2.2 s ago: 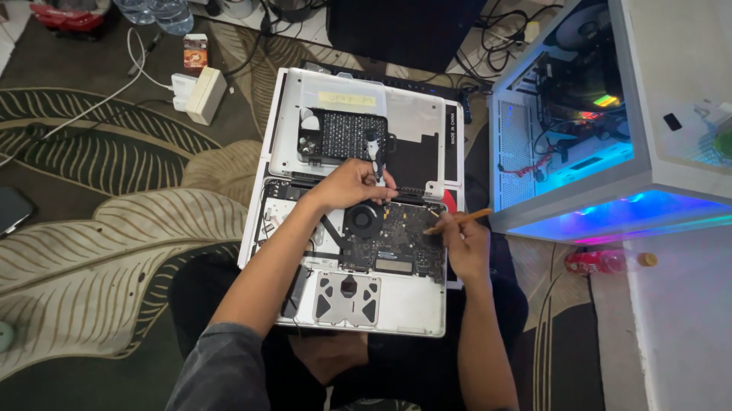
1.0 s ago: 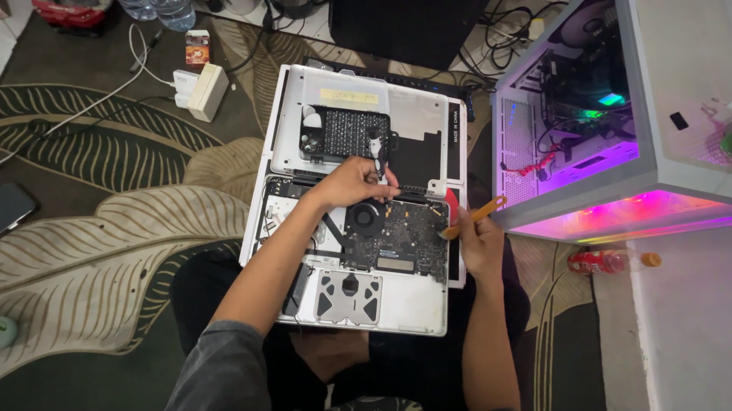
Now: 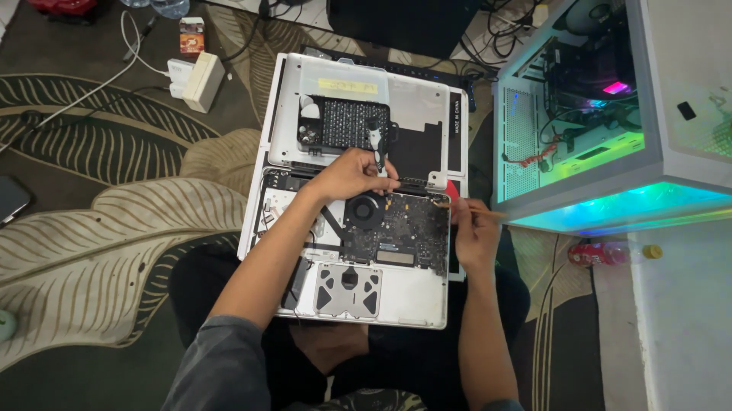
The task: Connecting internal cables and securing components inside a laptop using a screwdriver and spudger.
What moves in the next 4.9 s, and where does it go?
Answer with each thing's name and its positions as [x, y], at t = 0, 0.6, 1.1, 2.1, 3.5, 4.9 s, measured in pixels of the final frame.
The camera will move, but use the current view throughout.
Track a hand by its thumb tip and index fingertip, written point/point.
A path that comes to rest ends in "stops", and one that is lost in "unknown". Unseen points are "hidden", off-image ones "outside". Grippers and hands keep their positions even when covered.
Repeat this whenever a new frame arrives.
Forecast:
small orange-handled brush: [470, 209] [460, 212] [456, 215] [423, 215] [416, 218] [467, 231]
right hand: [463, 201]/[452, 209] [446, 206]/[438, 218] [441, 207]/[431, 218] [404, 211]/[403, 214] [401, 216]/[397, 229] [457, 229]/[450, 246]

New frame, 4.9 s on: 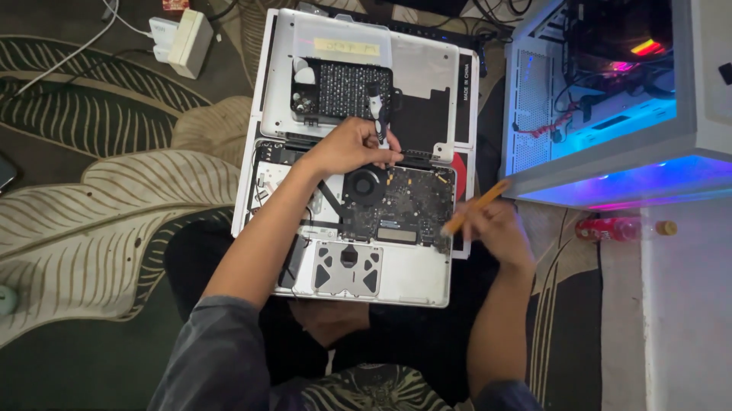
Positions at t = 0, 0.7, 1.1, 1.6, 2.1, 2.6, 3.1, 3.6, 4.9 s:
small orange-handled brush: [476, 207] [488, 191] [479, 192] [454, 211] [477, 184] [443, 200] [427, 203] [416, 203] [423, 204]
right hand: [465, 205]/[456, 222] [474, 184]/[464, 199] [469, 185]/[458, 197] [437, 215]/[436, 232] [464, 178]/[453, 188] [424, 204]/[428, 231] [411, 207]/[415, 226] [398, 206]/[397, 221] [405, 204]/[406, 227]

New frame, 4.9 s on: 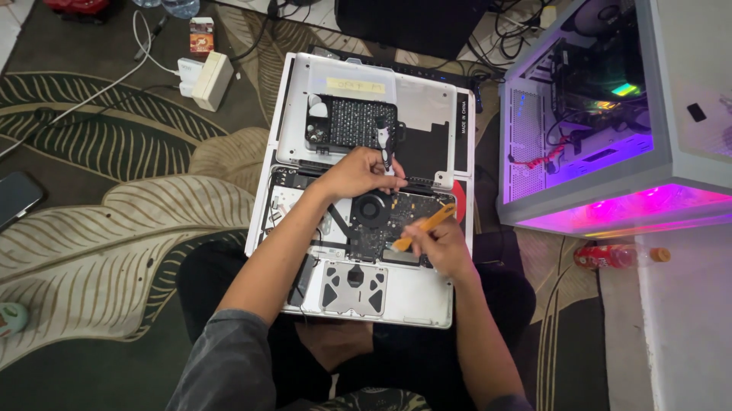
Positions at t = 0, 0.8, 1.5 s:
right hand: [408, 226]/[409, 248] [399, 222]/[399, 242] [399, 218]/[395, 235]

